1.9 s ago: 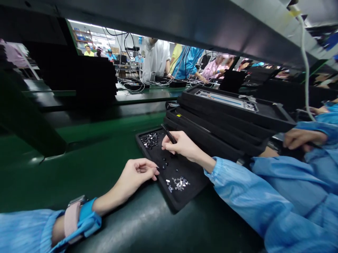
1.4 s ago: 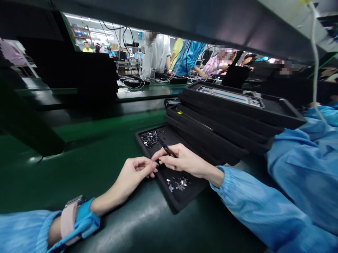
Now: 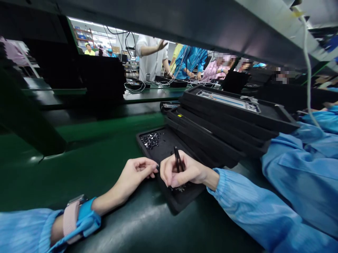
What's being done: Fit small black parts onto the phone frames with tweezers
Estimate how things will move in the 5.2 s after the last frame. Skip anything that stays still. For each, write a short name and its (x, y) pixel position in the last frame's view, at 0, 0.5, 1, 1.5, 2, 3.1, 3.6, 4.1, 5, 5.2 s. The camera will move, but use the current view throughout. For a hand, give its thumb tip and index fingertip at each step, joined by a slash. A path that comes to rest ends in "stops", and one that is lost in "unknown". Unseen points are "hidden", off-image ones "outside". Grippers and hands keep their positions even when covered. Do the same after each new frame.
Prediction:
black tweezers: (178, 160) (177, 158) (173, 148) (173, 147) (168, 152) (164, 159) (162, 163) (165, 155) stops
right hand: (170, 188)/(170, 184) (170, 188)/(167, 184) (161, 159)/(155, 161) (160, 158)/(158, 153) (156, 164)/(156, 164) (157, 162)/(155, 163) (157, 167)/(155, 163) (157, 166)/(157, 161) (158, 165)/(159, 158) (156, 166)/(160, 157)

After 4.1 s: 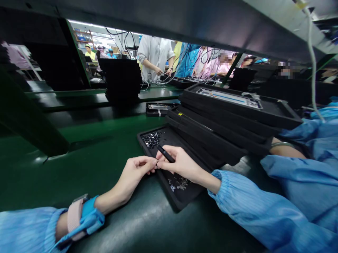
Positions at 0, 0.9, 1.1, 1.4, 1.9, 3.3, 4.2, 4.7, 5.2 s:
black tweezers: (166, 154) (167, 152) (166, 152) (165, 152) (165, 152) (165, 153) (165, 161) (155, 180) (161, 158)
left hand: (159, 161)/(160, 166) (158, 160)/(158, 164) (158, 161)/(158, 165) (159, 163)/(159, 166) (158, 161)/(158, 166) (159, 159)/(157, 168) (156, 158)/(151, 166) (154, 160)/(151, 168) (141, 137)/(137, 141)
right hand: (158, 165)/(158, 160) (159, 164)/(160, 157) (157, 164)/(161, 156) (158, 165)/(162, 157) (159, 165)/(162, 158) (157, 165)/(161, 157) (160, 161)/(156, 160) (160, 167)/(156, 169) (166, 153)/(162, 156)

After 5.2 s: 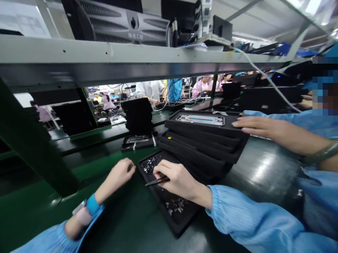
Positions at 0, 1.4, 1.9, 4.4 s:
black tweezers: (157, 181) (174, 157) (161, 175) (164, 176)
black tray with phone frame and white tape strips: (139, 142) outside outside (112, 244)
left hand: (141, 165)/(138, 169) (60, 232)/(68, 226) (94, 225)/(106, 220) (100, 198)/(95, 202)
right hand: (162, 177)/(157, 179) (169, 156)/(167, 156) (155, 178)/(155, 178) (159, 179)/(159, 180)

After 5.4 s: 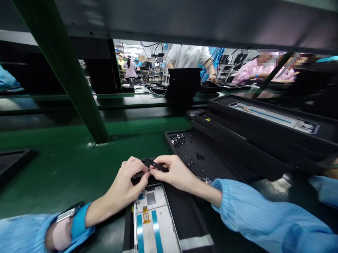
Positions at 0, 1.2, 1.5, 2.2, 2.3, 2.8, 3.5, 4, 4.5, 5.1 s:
black tweezers: (157, 166) (151, 178) (150, 181) (145, 187) (145, 187) (146, 184) (153, 171) (151, 171) (163, 172) (157, 168)
left hand: (147, 171)/(148, 177) (136, 189)/(142, 189) (135, 190)/(141, 192) (133, 189)/(143, 188) (133, 189)/(143, 188) (134, 192)/(143, 193) (140, 187)/(140, 196) (142, 187)/(139, 197) (138, 193)/(140, 200) (138, 191)/(140, 199)
right hand: (152, 172)/(151, 174) (149, 184)/(146, 187) (149, 187)/(148, 189) (149, 191)/(148, 189) (149, 191)/(148, 189) (150, 189)/(147, 188) (150, 185)/(146, 188) (150, 186)/(147, 188) (154, 159)/(150, 179) (148, 175)/(149, 175)

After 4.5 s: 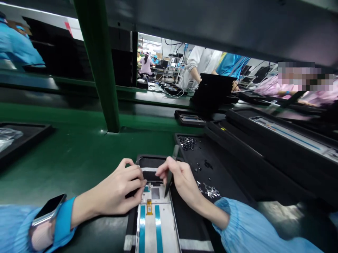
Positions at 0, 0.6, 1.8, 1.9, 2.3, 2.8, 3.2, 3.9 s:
black tweezers: (171, 171) (165, 166) (162, 174) (165, 168) (165, 169) (166, 171) (163, 168) (193, 131)
black tray with phone frame and white tape strips: (161, 216) (161, 216) (161, 216) (161, 216) (161, 216) (161, 216) (161, 216) (144, 152)
left hand: (143, 186)/(144, 193) (144, 184)/(144, 192) (144, 184)/(145, 192) (143, 183)/(148, 187) (144, 184)/(151, 186) (145, 184)/(149, 188) (145, 200)/(150, 203) (131, 181)/(135, 180)
right hand: (165, 157)/(157, 175) (156, 170)/(156, 171) (152, 177)/(151, 183) (155, 172)/(154, 178) (156, 172)/(155, 178) (154, 175)/(155, 182) (154, 172)/(155, 178) (180, 128)/(179, 136)

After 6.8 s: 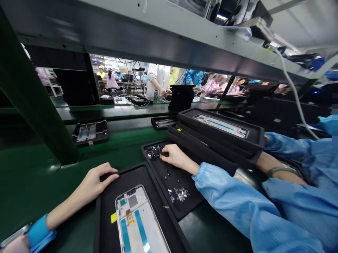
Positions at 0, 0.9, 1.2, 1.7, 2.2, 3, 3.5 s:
black tweezers: (165, 154) (165, 153) (166, 154) (149, 185) (146, 176) (144, 174) (142, 181)
black tray with phone frame: (137, 216) (137, 217) (138, 219) (140, 229) stops
small black part: hidden hidden (161, 155) (135, 183) (131, 185) (132, 189) (132, 189)
left hand: (118, 173)/(118, 175) (119, 174)/(119, 174) (119, 174)/(119, 175) (132, 176)/(134, 192) (133, 184)/(131, 196) (136, 188)/(134, 199) (134, 190)/(133, 202)
right hand: (161, 156)/(163, 159) (161, 156)/(164, 158) (163, 157)/(163, 159) (141, 180)/(137, 182) (138, 177)/(134, 179) (130, 190)/(135, 191) (135, 188)/(142, 193)

